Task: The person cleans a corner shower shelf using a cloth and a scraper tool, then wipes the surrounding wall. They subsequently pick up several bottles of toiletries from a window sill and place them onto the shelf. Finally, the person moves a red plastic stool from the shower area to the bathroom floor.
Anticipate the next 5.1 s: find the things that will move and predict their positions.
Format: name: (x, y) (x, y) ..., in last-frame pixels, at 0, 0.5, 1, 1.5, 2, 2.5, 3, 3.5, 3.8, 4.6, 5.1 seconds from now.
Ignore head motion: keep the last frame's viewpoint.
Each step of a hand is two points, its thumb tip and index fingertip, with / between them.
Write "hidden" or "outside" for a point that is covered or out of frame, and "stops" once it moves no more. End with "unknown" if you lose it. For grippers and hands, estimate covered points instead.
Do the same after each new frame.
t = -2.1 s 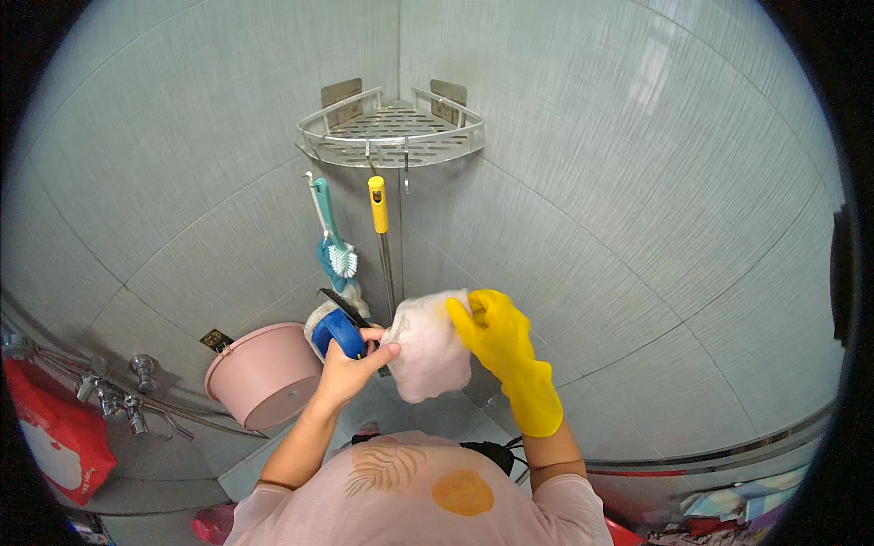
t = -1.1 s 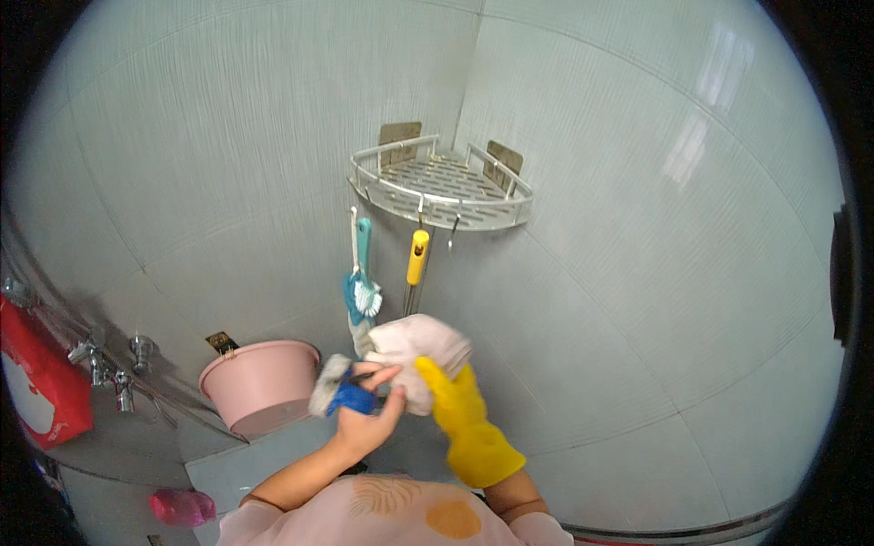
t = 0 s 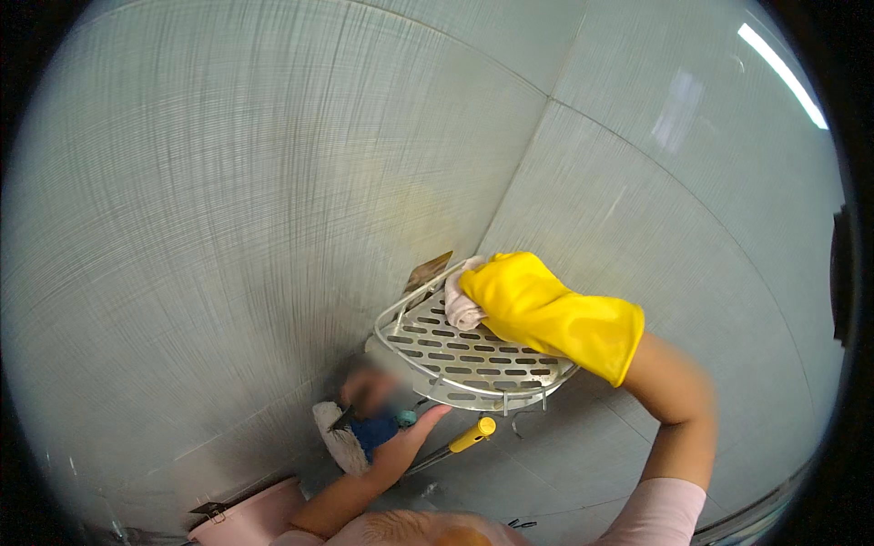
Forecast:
pale pink cloth: (463, 300) (433, 347) (418, 348) (440, 330) (425, 335) (427, 331) (439, 343) (454, 379) (422, 368) stops
blue-handled scrub pad: (351, 435) (351, 430) (347, 426) (347, 425) (361, 416) (355, 417) (354, 417) (351, 419) (352, 420) (357, 413) (358, 415)
black crevice brush: (341, 419) (319, 406) (322, 388) (343, 381) (357, 370) (353, 368) (352, 370) (347, 367) (345, 368) (353, 363) (353, 364)
right hand: (473, 309)/(472, 302) (465, 354)/(453, 329) (436, 362)/(414, 340) (452, 351)/(425, 310) (419, 354)/(396, 312) (430, 352)/(409, 316) (454, 367)/(435, 325) (460, 378)/(440, 369) (438, 372)/(421, 357) (423, 353)/(413, 335) (428, 373)/(406, 355)

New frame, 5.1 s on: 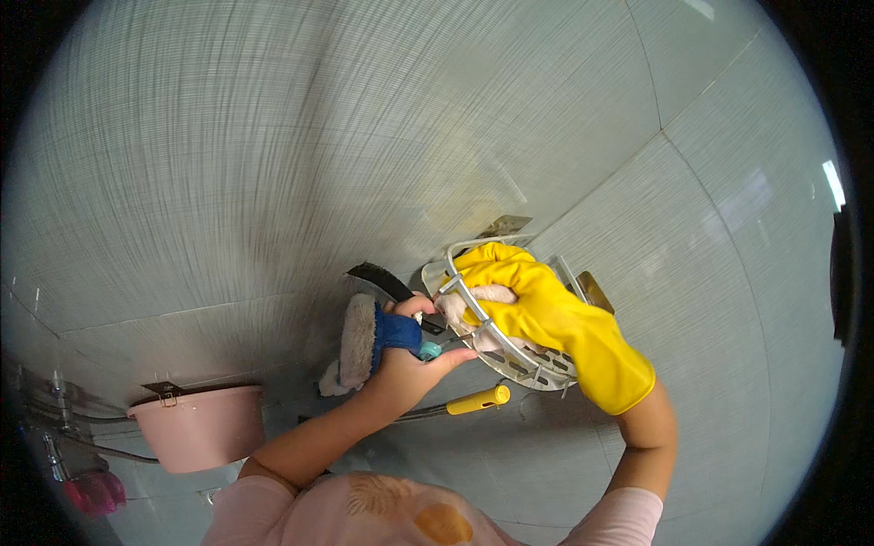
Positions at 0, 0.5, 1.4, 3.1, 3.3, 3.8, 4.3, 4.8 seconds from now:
pale pink cloth: (467, 308) (485, 336) (530, 340) (480, 348) (513, 351) (549, 367) (500, 270) (546, 310)
blue-handled scrub pad: (371, 339) (368, 342) (366, 349) (350, 336) stops
black crevice brush: (389, 285) (384, 287) (376, 297) (366, 281) stops
left hand: (462, 355)/(432, 311) (459, 357)/(431, 310) (466, 367)/(428, 316) (448, 344)/(408, 305) (446, 346)/(407, 307) (444, 345)/(410, 307) (444, 340)/(409, 305) (441, 334)/(406, 302)
right hand: (469, 319)/(456, 293) (493, 342)/(483, 329) (523, 332)/(513, 322) (504, 357)/(493, 347) (515, 362)/(506, 356) (532, 363)/(524, 355) (513, 276)/(519, 252) (557, 303)/(548, 280)

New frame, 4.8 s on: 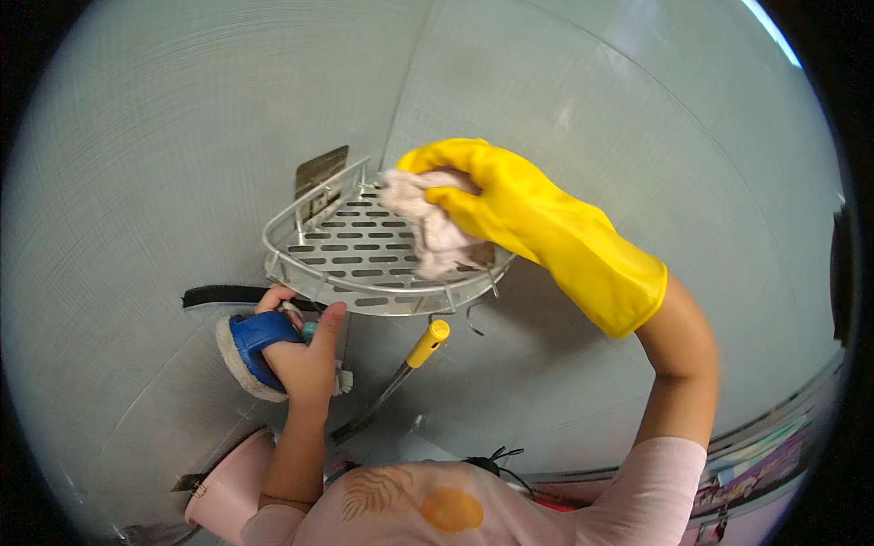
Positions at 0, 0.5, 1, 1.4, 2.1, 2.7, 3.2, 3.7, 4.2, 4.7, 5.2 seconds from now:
pale pink cloth: (434, 221) (412, 254) (402, 251) (347, 257) (542, 334) (424, 312) (493, 333) (385, 225) (429, 248) (397, 232) (397, 228)
blue-handled scrub pad: (255, 351) (241, 353) (243, 354) (240, 353) (243, 343) (239, 355) (238, 355) (244, 358) (252, 362) (258, 377) (259, 377)
black crevice brush: (243, 293) (229, 297) (226, 298) (224, 298) (238, 288) (229, 301) (226, 300) (233, 302) (236, 313) (239, 340) (238, 342)
left hand: (340, 305)/(294, 293) (320, 304)/(279, 293) (318, 306)/(278, 296) (315, 306)/(277, 295) (322, 297)/(283, 286) (309, 309)/(271, 296) (311, 311)/(272, 298) (327, 322)/(282, 300) (346, 333)/(289, 309) (358, 351)/(297, 319) (357, 352)/(299, 316)
right hand: (440, 207)/(420, 188) (437, 260)/(419, 231) (399, 271)/(381, 232) (373, 265)/(356, 216) (551, 324)/(540, 248) (426, 338)/(416, 306) (511, 341)/(501, 314) (418, 223)/(388, 193) (421, 251)/(413, 243) (388, 229)/(380, 218) (387, 224)/(377, 213)

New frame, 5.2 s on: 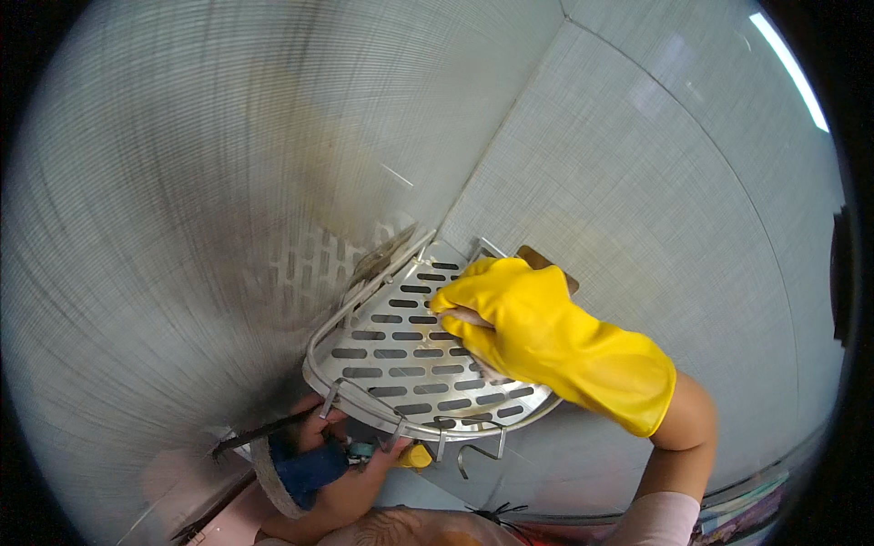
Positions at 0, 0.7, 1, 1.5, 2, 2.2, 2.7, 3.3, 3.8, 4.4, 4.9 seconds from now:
pale pink cloth: (471, 325) (442, 323) (515, 397) (569, 440) (525, 496) (491, 476) (477, 391) (508, 387) (404, 406) (396, 306) (419, 286)
blue-handled scrub pad: (294, 472) (277, 463) (278, 465) (269, 423) (249, 483) (263, 528) outside outside outside outside outside
black crevice brush: (265, 430) (247, 417) (256, 411) (267, 370) (240, 435) (253, 484) outside outside outside outside (224, 530)
left hand: (405, 449)/(341, 408) (382, 436)/(323, 403) (364, 427)/(323, 403) (348, 393)/(310, 364) (296, 439)/(280, 417) (294, 478)/(286, 464) outside outside outside/(286, 544) (252, 544)/(236, 535) (262, 522)/(247, 511)
right hand: (460, 318)/(449, 303) (452, 342)/(424, 314) (512, 412)/(475, 400) (583, 435)/(591, 388) (540, 488)/(533, 462) (503, 467)/(492, 450) (445, 401)/(459, 386) (488, 383)/(490, 391) (404, 383)/(413, 361) (373, 314)/(379, 288) (390, 293)/(394, 268)

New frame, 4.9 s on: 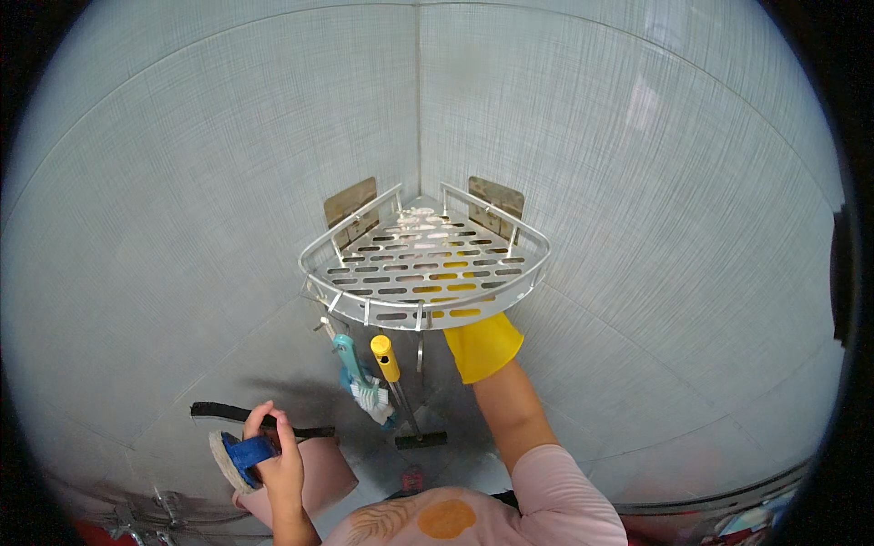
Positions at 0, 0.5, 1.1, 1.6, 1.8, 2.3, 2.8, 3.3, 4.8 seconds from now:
pale pink cloth: (426, 232) (429, 239) (598, 315) (411, 212) (439, 219) (434, 228) (350, 228) (326, 261) (565, 461)
blue-handled scrub pad: (240, 459) (243, 456) (256, 449) (259, 456) (254, 459) (267, 453) (264, 454) (264, 456) (270, 321)
black crevice brush: (246, 415) (247, 413) (266, 406) (266, 415) (260, 418) (276, 412) (269, 414) (266, 416) (276, 245)
left hand: (280, 418)/(269, 404) (281, 418)/(271, 404) (301, 411)/(291, 397) (299, 417)/(289, 404) (293, 421)/(283, 409) (311, 419)/(300, 406) (307, 417)/(295, 406) (302, 418)/(290, 407) (325, 281)/(307, 283)
right hand: (399, 238)/(406, 221) (404, 236)/(409, 218) (594, 315)/(611, 273) (433, 186)/(432, 175) (453, 211)/(457, 207) (460, 194)/(463, 167) (364, 235)/(368, 215) (357, 259)/(345, 256) (578, 451)/(578, 418)

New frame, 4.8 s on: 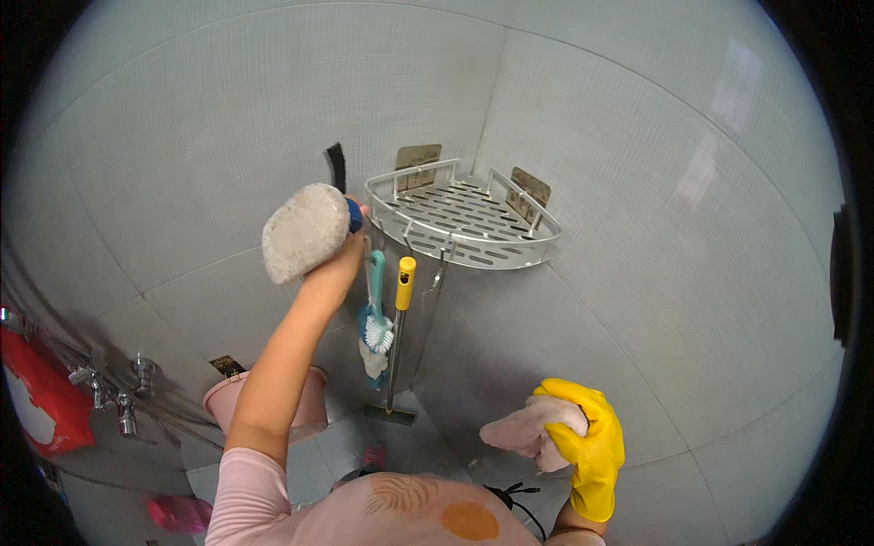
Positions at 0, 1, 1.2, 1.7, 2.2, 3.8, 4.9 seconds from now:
pale pink cloth: (535, 430) (541, 449) (518, 445) (300, 496) outside hidden hidden
blue-handled scrub pad: (309, 231) (328, 247) (301, 366) (248, 534) outside hidden hidden
black crevice brush: (337, 169) (367, 177) (325, 304) (244, 505) outside hidden hidden
left hand: (368, 210)/(352, 210) (412, 243)/(383, 230) (376, 352)/(372, 341) (314, 535)/(269, 495) outside unknown
right hand: (550, 421)/(557, 390) (563, 431)/(566, 405) (534, 431)/(534, 398) (299, 485)/(285, 466) outside unknown

